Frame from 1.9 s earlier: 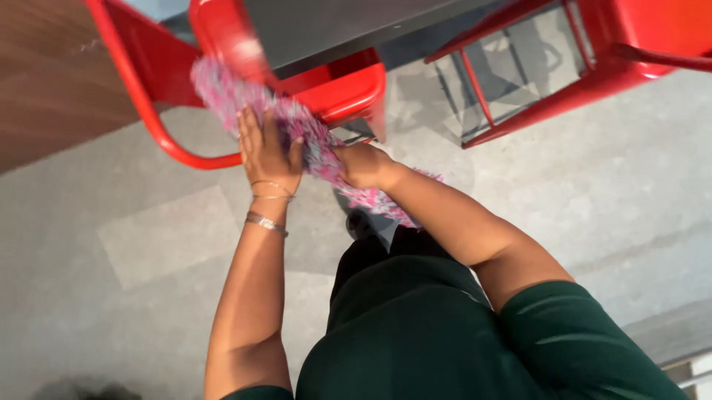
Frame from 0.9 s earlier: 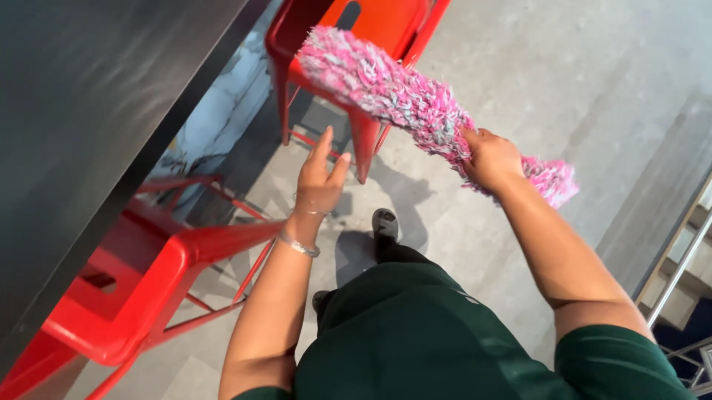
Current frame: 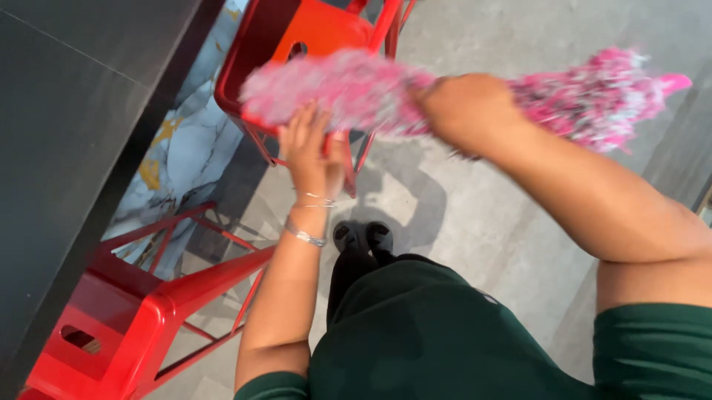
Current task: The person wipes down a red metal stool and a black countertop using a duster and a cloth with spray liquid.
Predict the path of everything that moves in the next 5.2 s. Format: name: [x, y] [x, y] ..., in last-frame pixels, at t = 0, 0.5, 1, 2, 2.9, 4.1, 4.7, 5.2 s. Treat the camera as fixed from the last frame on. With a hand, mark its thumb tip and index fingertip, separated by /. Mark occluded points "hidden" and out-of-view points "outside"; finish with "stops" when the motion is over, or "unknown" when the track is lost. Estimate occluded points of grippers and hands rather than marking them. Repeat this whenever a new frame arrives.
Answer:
pink and grey fluffy duster: [445, 102] [385, 93] [403, 65] [396, 96] outside [368, 6] [330, 46] [317, 56]
red metal stool with low backrest: [306, 61] [305, 84] [301, 66] [302, 76] [312, 96] [314, 107] stops
left hand: [336, 137]/[328, 111] [352, 111]/[348, 107] [359, 75]/[342, 55] [386, 61]/[368, 67] [393, 119]/[369, 125] [375, 50]/[359, 64] [379, 51]/[361, 68] [379, 39]/[361, 55]
right hand: [430, 105]/[430, 97] [425, 129]/[420, 110] [385, 124]/[390, 92] [391, 116]/[382, 112] outside outside [356, 39]/[352, 33] [351, 44]/[333, 41]

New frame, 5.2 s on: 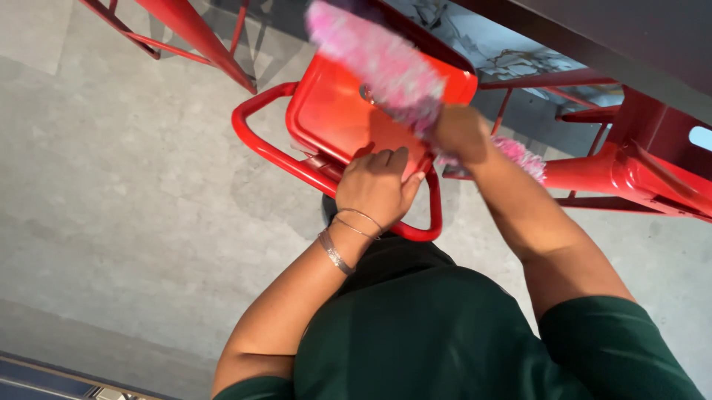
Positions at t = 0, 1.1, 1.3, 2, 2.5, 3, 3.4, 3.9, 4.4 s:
pink and grey fluffy duster: [421, 102] [408, 100] [488, 116] [508, 154] [467, 161] [437, 160] [417, 171] [422, 172] [402, 223]
red metal stool with low backrest: [376, 102] [383, 100] [382, 101] [389, 102] [414, 101] [421, 108] [429, 112] [437, 121] [429, 166]
left hand: [420, 177]/[402, 159] [421, 181]/[404, 159] [421, 180]/[407, 161] [421, 177]/[408, 154] [420, 179]/[405, 150] [410, 182]/[393, 159] [439, 234]/[431, 204] [442, 226]/[446, 211] [432, 241]/[443, 223]
right hand: [435, 139]/[438, 119] [414, 132]/[430, 125] [476, 125]/[483, 120] [492, 171]/[500, 170] [482, 191]/[485, 187] [428, 160]/[424, 169] [410, 171]/[408, 165] [412, 182]/[411, 170] [383, 235]/[392, 220]

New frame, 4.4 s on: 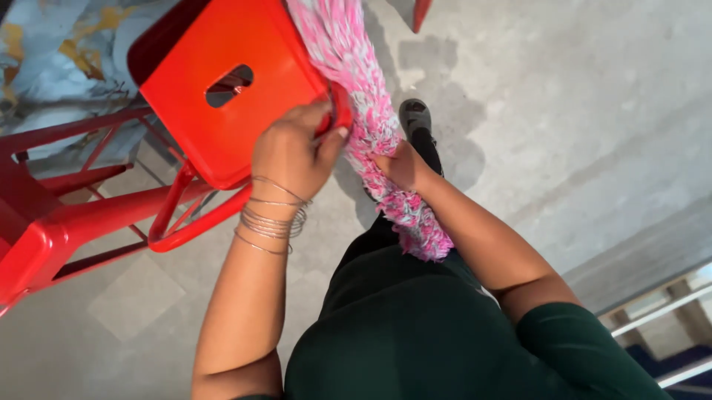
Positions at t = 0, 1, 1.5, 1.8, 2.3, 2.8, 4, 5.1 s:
pink and grey fluffy duster: [373, 128] [423, 223] [377, 195] [356, 153] [332, 154] [290, 187] [296, 211] [142, 76]
red metal stool with low backrest: [236, 94] [248, 114] [251, 135] [230, 157] [223, 166] [224, 170] [155, 159] [140, 178]
left hand: [343, 131]/[331, 105] [336, 137]/[303, 148] [341, 138]/[306, 145] [348, 138]/[312, 128] [308, 184]/[244, 180] [311, 181]/[247, 177] [249, 218]/[237, 204] [222, 219]/[199, 210]
right hand: [372, 155]/[364, 137] [443, 237]/[444, 225] [416, 212]/[402, 199] [383, 147]/[376, 129] [370, 175]/[364, 149] [345, 197]/[342, 175] [315, 206]/[311, 191] [162, 118]/[173, 112]

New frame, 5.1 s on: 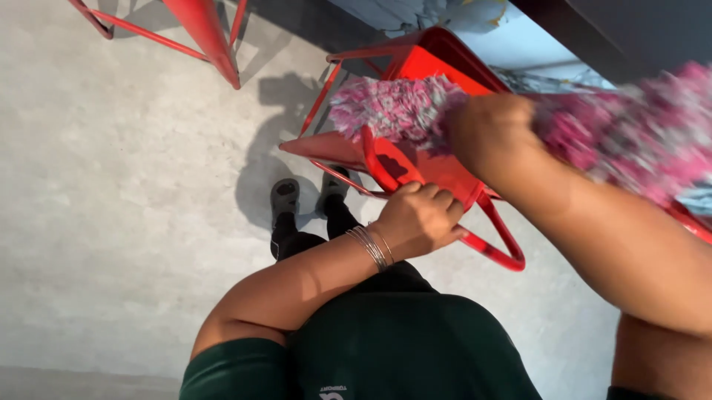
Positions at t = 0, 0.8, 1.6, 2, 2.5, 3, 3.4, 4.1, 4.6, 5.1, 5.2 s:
pink and grey fluffy duster: [523, 124] [504, 101] [466, 155] [504, 191] [490, 197] [506, 176] [493, 177] [486, 177] [487, 186] [569, 228] [585, 231]
red metal stool with low backrest: [434, 133] [444, 129] [516, 133] [467, 134] [442, 133] [445, 110] [431, 102] [433, 97] [456, 71] stops
left hand: [462, 234]/[455, 210] [467, 229]/[445, 207] [455, 237]/[442, 200] [401, 137]/[379, 114] [347, 134]/[341, 132] [339, 114]/[336, 110] [342, 50]/[340, 50] outside/[347, 7] [402, 136]/[398, 140] [557, 209]/[554, 197] [609, 228]/[617, 212]
right hand: [476, 130]/[481, 136] [502, 113]/[512, 103] [482, 191]/[481, 176] [491, 197]/[495, 187] [471, 212]/[468, 204] [499, 170]/[495, 162] [498, 122]/[494, 118] [503, 107]/[497, 107] [478, 196]/[482, 186] [558, 239]/[567, 238] [572, 248]/[582, 243]

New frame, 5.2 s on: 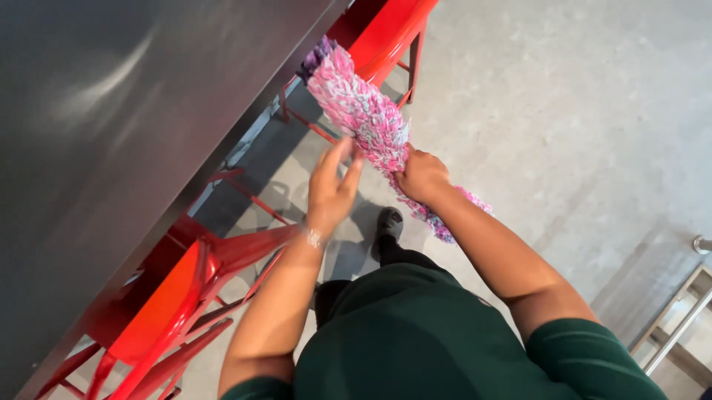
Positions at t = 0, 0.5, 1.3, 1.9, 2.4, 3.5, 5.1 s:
pink and grey fluffy duster: [386, 147] [414, 116] [416, 130] [445, 178] [574, 23] [531, 27] outside
left hand: [356, 168]/[345, 145] [418, 64]/[415, 37] [390, 62]/[388, 46] [385, 60]/[383, 42] [387, 38]/outside [371, 22]/outside outside
right hand: [397, 174]/[405, 148] [422, 162]/[422, 153] [427, 170]/[430, 159] [448, 193]/[447, 186] [602, 62]/[610, 46] [461, 62]/[460, 61] outside

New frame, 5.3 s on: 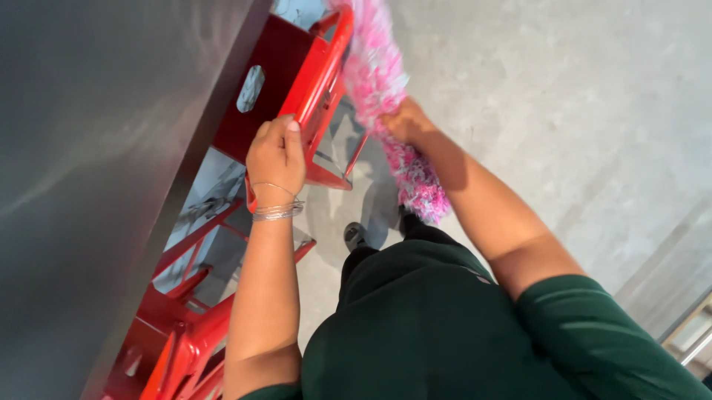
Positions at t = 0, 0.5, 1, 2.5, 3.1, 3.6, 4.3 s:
pink and grey fluffy duster: [387, 111] [318, 163] [304, 188] [382, 142] [370, 165] [346, 219] [321, 220]
left hand: [292, 122]/[293, 117] [278, 121]/[291, 110] [276, 117]/[290, 116] [285, 121]/[288, 112] [279, 118]/[291, 112] [280, 112]/[284, 124] [284, 106]/[288, 121]
right hand: [379, 112]/[373, 93] [301, 197]/[301, 178] [285, 210]/[285, 193] [388, 158]/[392, 150] [371, 192]/[374, 183] [352, 245]/[359, 240] [338, 244]/[342, 239]

